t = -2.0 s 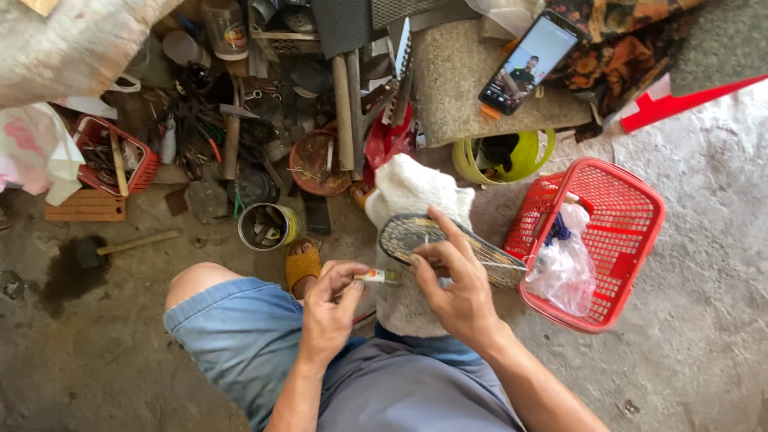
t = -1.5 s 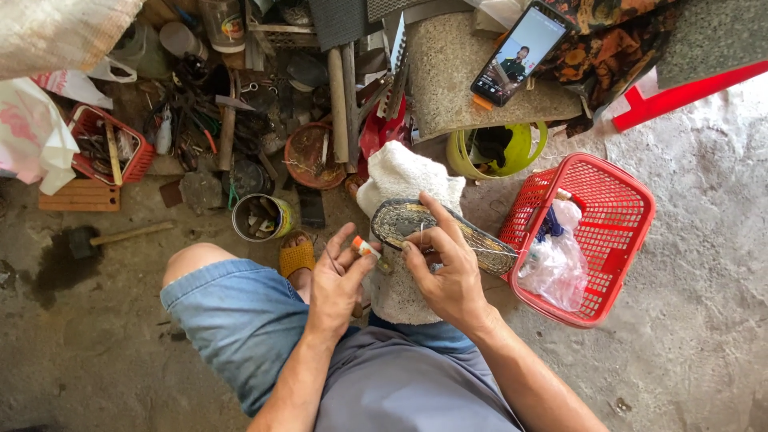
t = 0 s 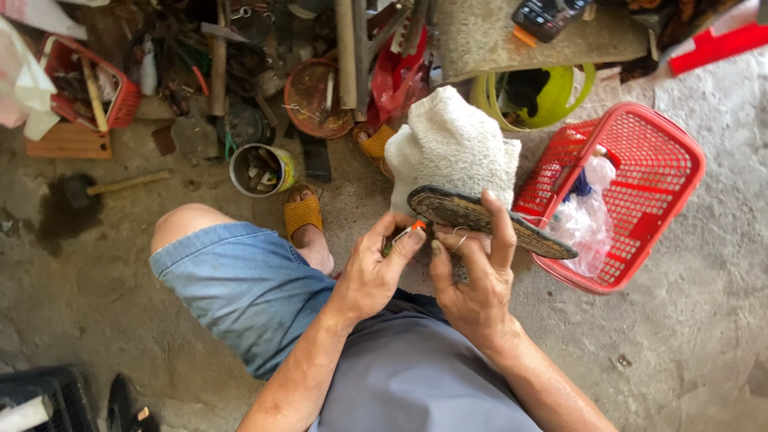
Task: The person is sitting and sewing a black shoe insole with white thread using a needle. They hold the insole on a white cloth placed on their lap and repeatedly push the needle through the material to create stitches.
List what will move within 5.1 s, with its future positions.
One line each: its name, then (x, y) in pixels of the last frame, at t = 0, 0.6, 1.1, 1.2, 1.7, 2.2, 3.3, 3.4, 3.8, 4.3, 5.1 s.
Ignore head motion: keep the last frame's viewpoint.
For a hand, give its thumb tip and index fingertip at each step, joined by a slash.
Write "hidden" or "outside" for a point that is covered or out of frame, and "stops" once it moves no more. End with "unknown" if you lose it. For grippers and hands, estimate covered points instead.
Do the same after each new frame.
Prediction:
black stitched insole: (490, 221) (560, 254) (566, 254) (573, 252) (548, 235) (504, 224) (476, 377) (468, 367) outside (387, 306) (484, 230)
small lighter with orange top: (408, 234) (458, 232) (496, 230) (503, 230) outside outside hidden hidden hidden hidden hidden
wooden-handled needle awl: hidden hidden hidden hidden hidden hidden (399, 374) (395, 361) (366, 365) (318, 372) (326, 296)
white thread: (461, 239) (528, 263) (532, 260) (542, 258) hidden hidden (531, 279) (534, 282) (528, 311) (537, 288) (534, 205)
left hand: (421, 229)/(424, 235) (502, 218)/(485, 254) (507, 220)/(490, 249) (508, 215)/(501, 241) outside (315, 186)/(315, 164) (476, 410)/(504, 405) (471, 397)/(498, 388) outside (304, 328)/(338, 284) (361, 265)/(349, 229)
right hand: (441, 245)/(442, 238) (509, 260)/(512, 256) (512, 259)/(517, 254) (524, 260)/(528, 254) (488, 242)/(512, 213) (486, 259)/(519, 203) (571, 283)/(532, 245) (570, 290)/(531, 249) (641, 292)/(617, 244) (469, 286)/(458, 273) (477, 226)/(474, 205)

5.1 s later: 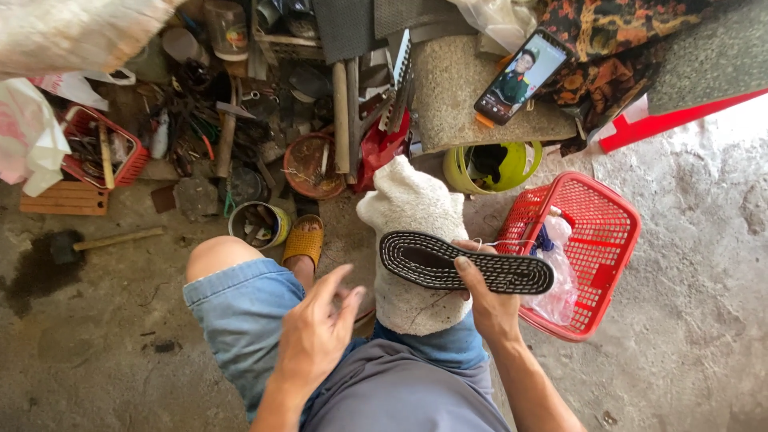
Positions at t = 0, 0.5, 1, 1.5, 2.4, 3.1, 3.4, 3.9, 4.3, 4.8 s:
black stitched insole: (466, 265) (473, 268) (491, 276) (495, 280) (424, 336) (370, 335) (379, 325) stops
wooden-handled needle awl: (330, 325) (334, 289) (403, 258) (407, 256) hidden (368, 258) (342, 280) (340, 264) (343, 256) (342, 264)
white thread: (504, 242) (498, 231) (486, 220) (476, 208) (483, 207) (455, 241) (448, 243) (506, 187) (543, 124) (467, 205)
left hand: (361, 297)/(349, 266) (342, 294)/(343, 269) (390, 291)/(399, 260) (389, 289)/(402, 258) (370, 276)/(400, 248) (355, 270)/(363, 254) (333, 288)/(339, 279) (336, 275)/(335, 266) (336, 266)/(336, 260) (349, 273)/(347, 244)
right hand: (459, 261)/(456, 245) (469, 256)/(466, 246) (490, 262)/(490, 249) (491, 262)/(493, 250) (422, 308)/(424, 278) (405, 323)/(382, 300) (403, 335)/(383, 312) (528, 86)/(581, 25) (567, 54)/(572, 33) (409, 248)/(392, 246)

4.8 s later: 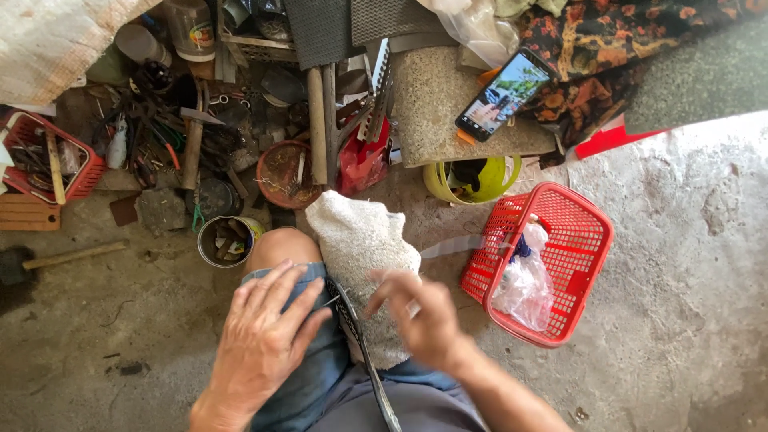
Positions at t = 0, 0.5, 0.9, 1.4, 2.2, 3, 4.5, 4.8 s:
wooden-handled needle awl: (326, 302) (326, 302) (326, 302) (326, 302) (326, 302) (326, 302) (255, 348) (251, 342)
white thread: (450, 245) (407, 322) (403, 295) (410, 298) (406, 294) (382, 288) (428, 252) (430, 262)
left hand: (327, 316)/(324, 284) (318, 374)/(326, 365) (318, 342)/(318, 334) (313, 335)/(316, 326) (323, 338)/(324, 327) (275, 322)/(274, 310) (316, 309)/(326, 304) (330, 302)/(336, 305)
right hand: (390, 291)/(372, 288) (622, 301)/(593, 306) (506, 289)/(489, 273) (536, 308)/(514, 320) (512, 288)/(525, 279) (533, 265)/(549, 251) (378, 304)/(368, 290) (375, 303)/(368, 284)

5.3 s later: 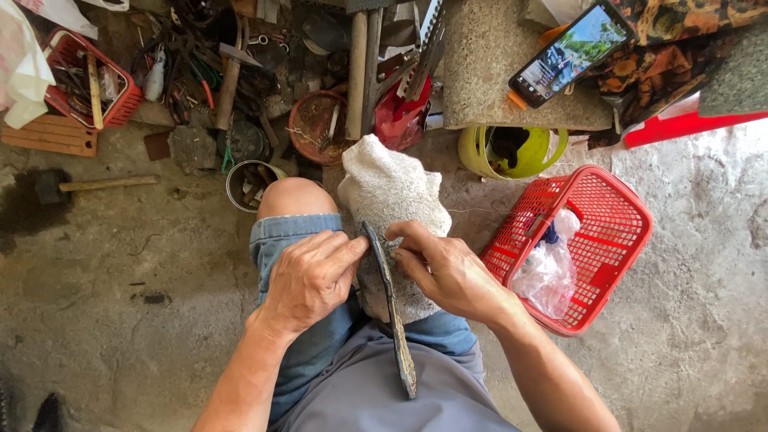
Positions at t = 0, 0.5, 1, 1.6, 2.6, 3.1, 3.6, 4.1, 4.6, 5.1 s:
black stitched insole: (392, 310) (374, 305) (378, 311) (377, 301) stops
wooden-handled needle awl: (275, 262) (271, 252) (260, 270) (260, 296) (181, 303) (154, 306) (184, 272) (226, 268) hidden hidden
white thread: (462, 211) (467, 225) (469, 225) (347, 240) (292, 259) (316, 252) (315, 254) (325, 252) (319, 257) (314, 260)
left hand: (356, 247)/(369, 246) (344, 240)/(359, 240) (359, 255)/(332, 258) (283, 269)/(264, 234) (130, 311)/(138, 306) (158, 311)/(127, 295) (189, 265)/(193, 255) (245, 268)/(236, 245) (250, 347)/(250, 348) (213, 275)/(210, 263)
right hand: (400, 252)/(387, 232) (395, 258)/(376, 214) (403, 258)/(361, 228) (412, 265)/(397, 214) (381, 315)/(390, 249) (525, 254)/(517, 253) (500, 262)/(501, 248) (393, 254)/(393, 245) (399, 261)/(398, 253) (399, 265)/(402, 260)

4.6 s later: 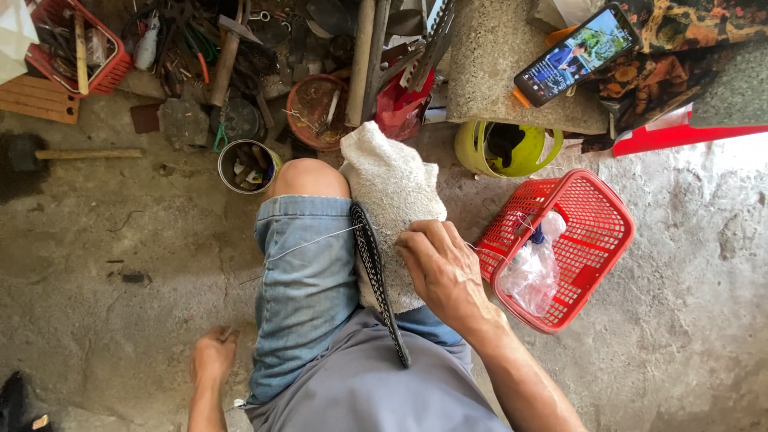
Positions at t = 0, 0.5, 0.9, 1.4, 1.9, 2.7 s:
white thread: (318, 239) (313, 242) (342, 230) (342, 239) (257, 252) (254, 254)
left hand: (233, 331)/(233, 333) (204, 252)/(202, 240) (323, 236)/(333, 207) (327, 258)/(326, 248) (62, 305)/(61, 303) (20, 322)/(26, 329)
right hand: (399, 248)/(399, 240) (398, 251)/(402, 247) (410, 251)/(407, 245) (432, 252)/(432, 244) (539, 270)/(530, 259) (547, 256)/(537, 269)

